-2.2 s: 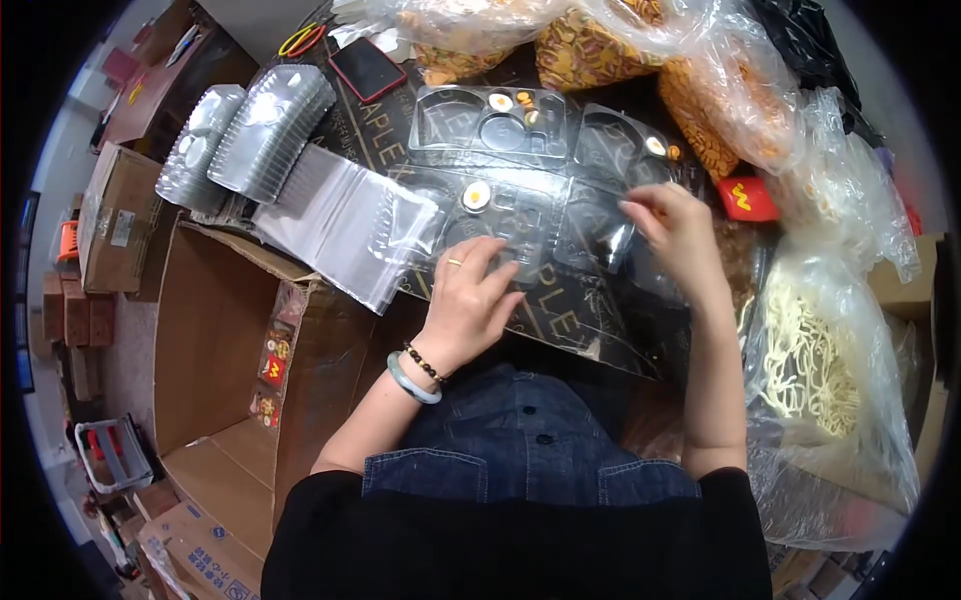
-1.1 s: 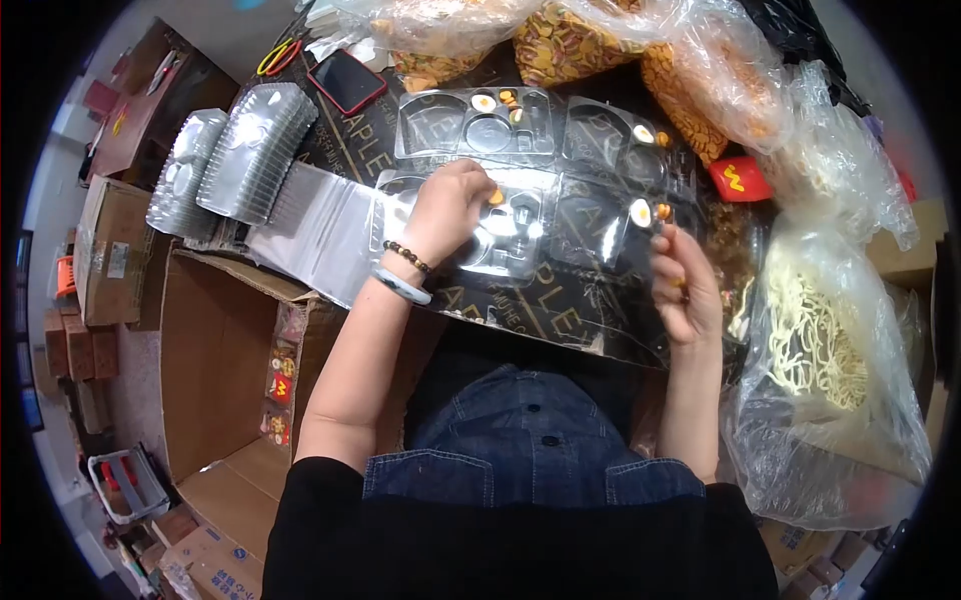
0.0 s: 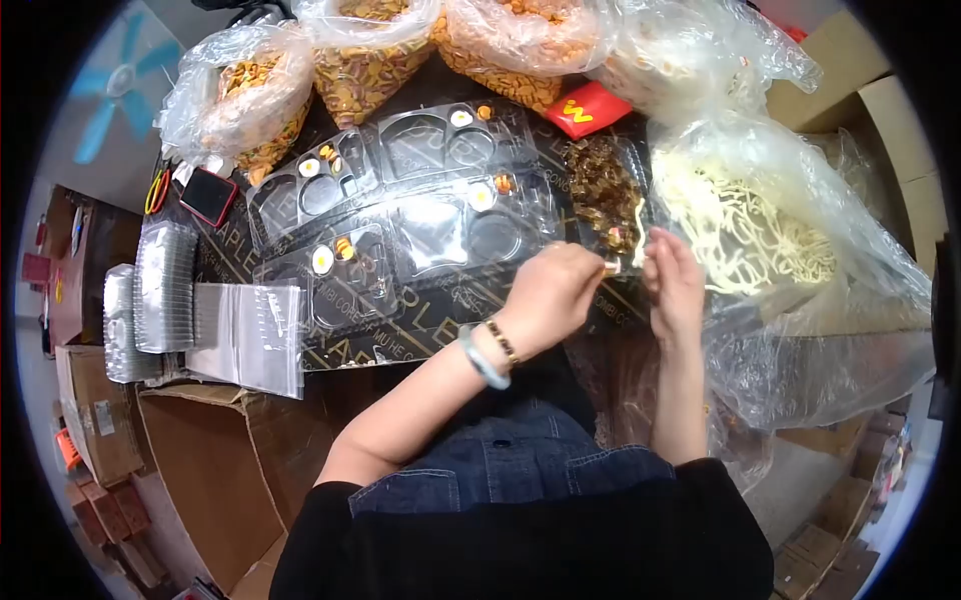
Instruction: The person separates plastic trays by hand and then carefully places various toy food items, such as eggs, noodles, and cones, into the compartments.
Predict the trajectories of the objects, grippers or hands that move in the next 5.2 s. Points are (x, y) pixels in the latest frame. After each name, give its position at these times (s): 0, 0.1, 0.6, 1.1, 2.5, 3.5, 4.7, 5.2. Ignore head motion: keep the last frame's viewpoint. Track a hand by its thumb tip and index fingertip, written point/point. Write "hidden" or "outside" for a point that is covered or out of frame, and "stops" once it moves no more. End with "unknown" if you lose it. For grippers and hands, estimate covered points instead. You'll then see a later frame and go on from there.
toy hot dog: hidden hidden hidden (549, 184) (517, 203) stops
left hand: (598, 278)/(596, 272) (608, 260)/(609, 256) (611, 260)/(610, 259) (543, 179)/(545, 175) (484, 259)/(481, 236) (329, 273)/(322, 256) (312, 276)/(328, 271) (305, 295)/(310, 282)
right hand: (659, 244)/(648, 232) (650, 224)/(644, 217) (619, 233)/(629, 229) (636, 216)/(638, 211) (522, 205)/(523, 203) (362, 28)/(369, 22) (342, 254)/(342, 250) (351, 273)/(352, 269)

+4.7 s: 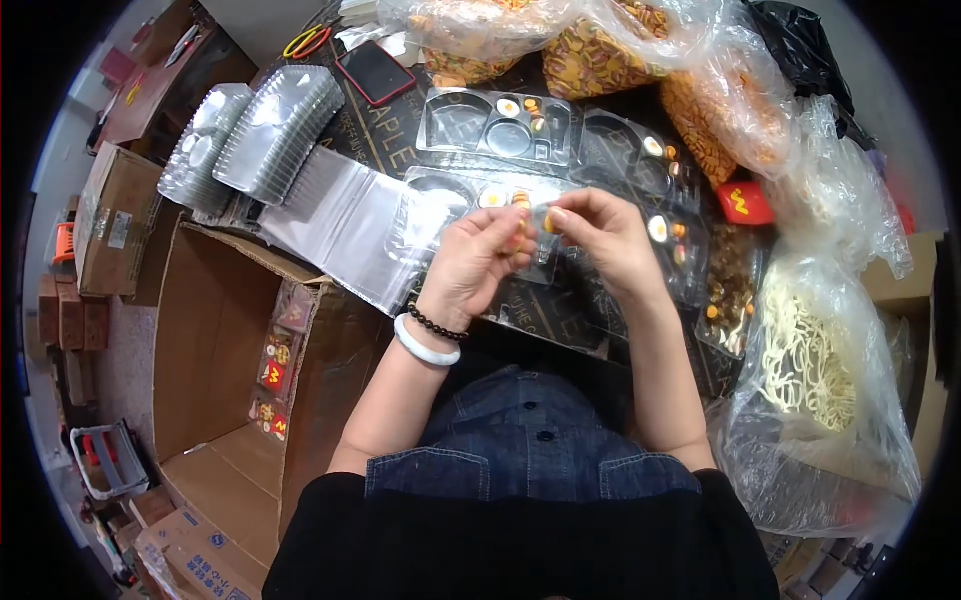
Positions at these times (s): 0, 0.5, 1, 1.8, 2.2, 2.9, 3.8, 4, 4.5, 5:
toy hot dog: (550, 222) (524, 227) (525, 224) stops
clear plastic bag of cones: (856, 202) (856, 202) (856, 202) (856, 202) (856, 202) (856, 202) (857, 207) (861, 215) (861, 233) (872, 219)
left hand: (509, 212)/(522, 216) (472, 222)/(476, 213) (499, 238)/(502, 228) (709, 329)/(723, 306) (712, 337)/(728, 334) (734, 340)/(735, 336) (664, 300)/(672, 288) (591, 286)/(606, 275) (557, 292)/(571, 281) (579, 283)/(592, 264)
right hand: (555, 211)/(549, 206) (526, 228)/(525, 225) (533, 226)/(533, 225) (723, 324)/(723, 319) (737, 308)/(741, 294) (742, 340)/(748, 326) (852, 186)/(856, 176) (850, 179)/(849, 175) (855, 214)/(848, 222) (870, 195)/(886, 176)

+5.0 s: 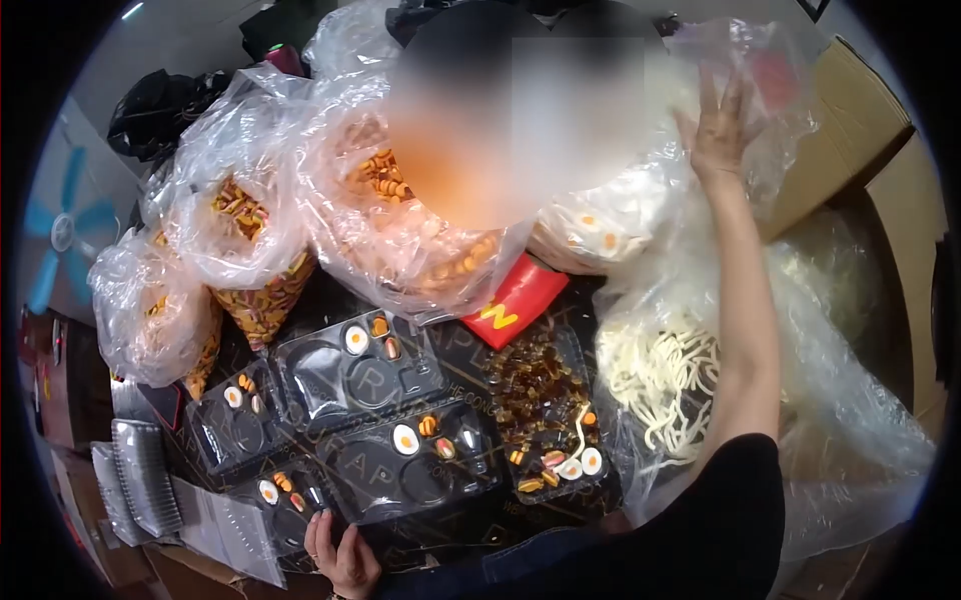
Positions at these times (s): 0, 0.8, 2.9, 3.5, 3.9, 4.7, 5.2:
clear plastic bag of cones: (721, 105) (736, 112) (729, 129) (733, 125) (736, 125) (737, 128) (734, 145)
right hand: (697, 108)/(703, 63) (729, 74)/(730, 69) (662, 165)/(662, 159) (656, 163)/(655, 162) (711, 185)/(700, 189) (671, 166)/(688, 150) (737, 213)/(731, 209)

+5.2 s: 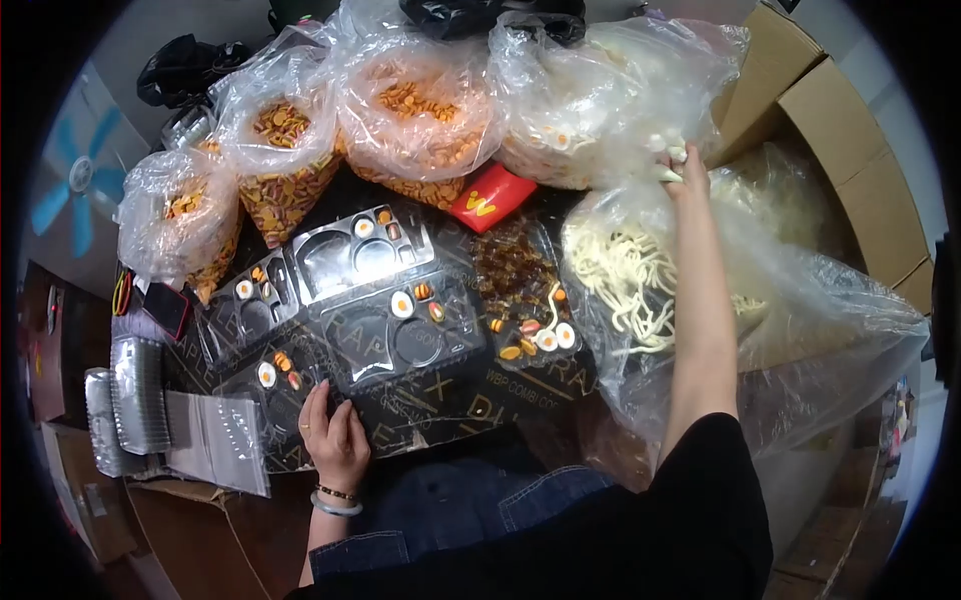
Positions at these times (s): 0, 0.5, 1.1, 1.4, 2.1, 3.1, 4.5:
pink toy cone: hidden hidden (486, 283) (459, 300) (461, 312) hidden (453, 290)
pale green toy cone: hidden hidden hidden hidden hidden (431, 285) (274, 278)
left hand: (348, 413)/(346, 403) (464, 349)/(456, 309) (405, 217)/(403, 213) (417, 208)/(398, 199) (449, 300)/(442, 293) (396, 279)/(402, 268) (269, 360)/(269, 340)
right hand: (679, 143)/(676, 142) (531, 255)/(527, 241) (470, 311)/(457, 289) (461, 320)/(447, 293) (457, 325)/(470, 313) (401, 260)/(397, 259) (294, 358)/(296, 338)

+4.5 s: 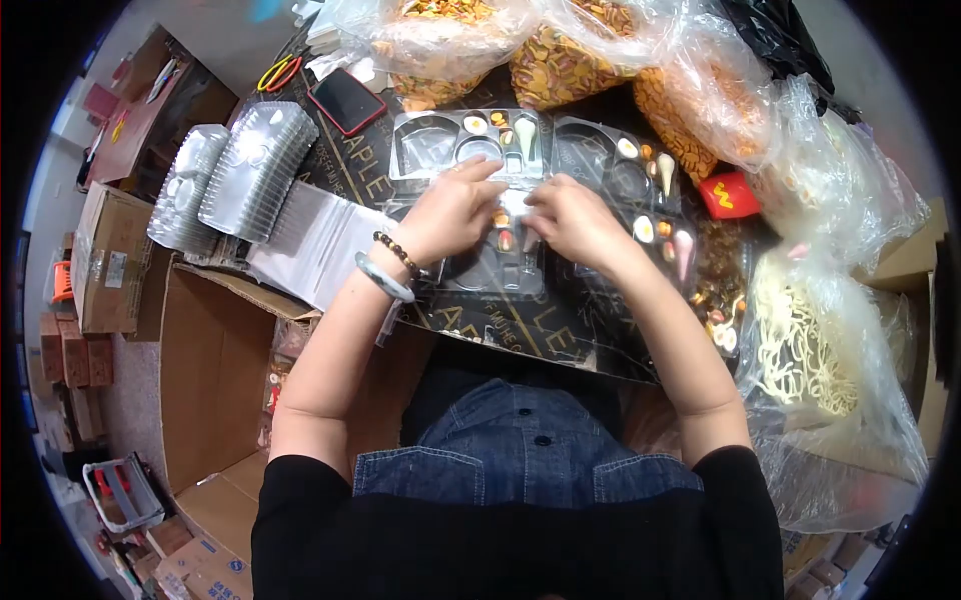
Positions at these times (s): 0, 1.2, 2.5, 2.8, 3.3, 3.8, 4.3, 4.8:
cream toy cone: (529, 234) (548, 244) stops
brown toy cola bottle: hidden hidden hidden (713, 303) (678, 269) (680, 286) stops
left hand: (492, 206)/(504, 187) (512, 174)/(509, 136) (658, 363)/(675, 347) (703, 298)/(707, 288) (678, 274)/(680, 269) (664, 301)/(678, 291) (652, 309)/(674, 291) (653, 310)/(673, 291)
right hand: (526, 219)/(534, 202) (756, 262)/(759, 255) (749, 301)/(749, 299) (725, 317)/(726, 305) (731, 313)/(733, 311) (682, 297)/(687, 290) (678, 301)/(681, 287) (683, 290)/(685, 282)

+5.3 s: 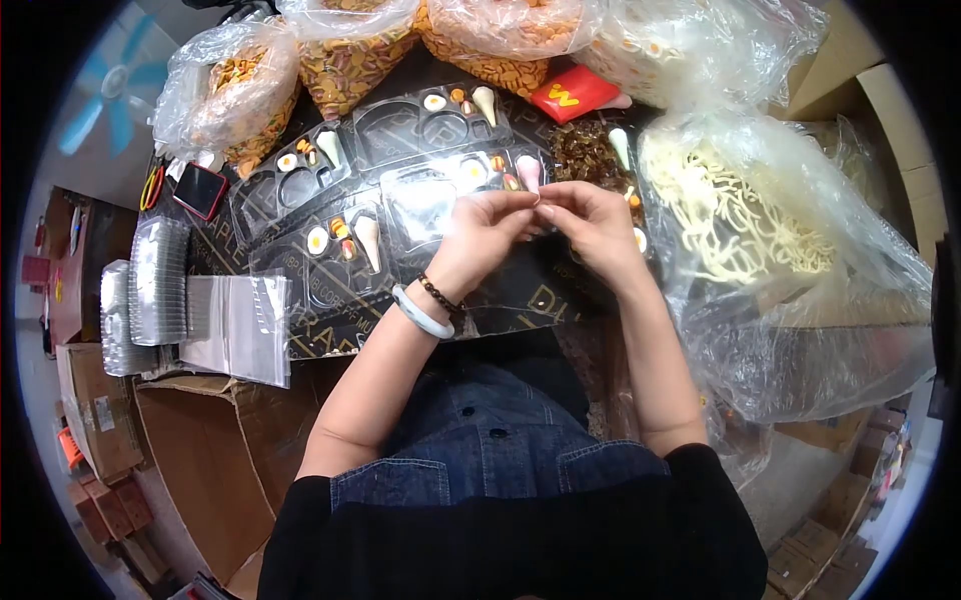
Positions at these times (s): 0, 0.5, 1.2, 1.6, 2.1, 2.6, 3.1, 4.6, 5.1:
left hand: (529, 211)/(540, 199) (515, 211)/(520, 204) (522, 212)/(519, 206) (524, 223)/(529, 209) (534, 252)/(531, 215) (470, 153)/(471, 138) (458, 148)/(468, 134) (486, 160)/(492, 125) (344, 309)/(332, 282)
right hand: (543, 208)/(537, 198) (546, 210)/(542, 203) (538, 222)/(535, 217) (546, 238)/(542, 222) (618, 201)/(617, 193) (586, 161)/(592, 144) (486, 138)/(492, 140) (618, 173)/(615, 161) (359, 276)/(359, 264)

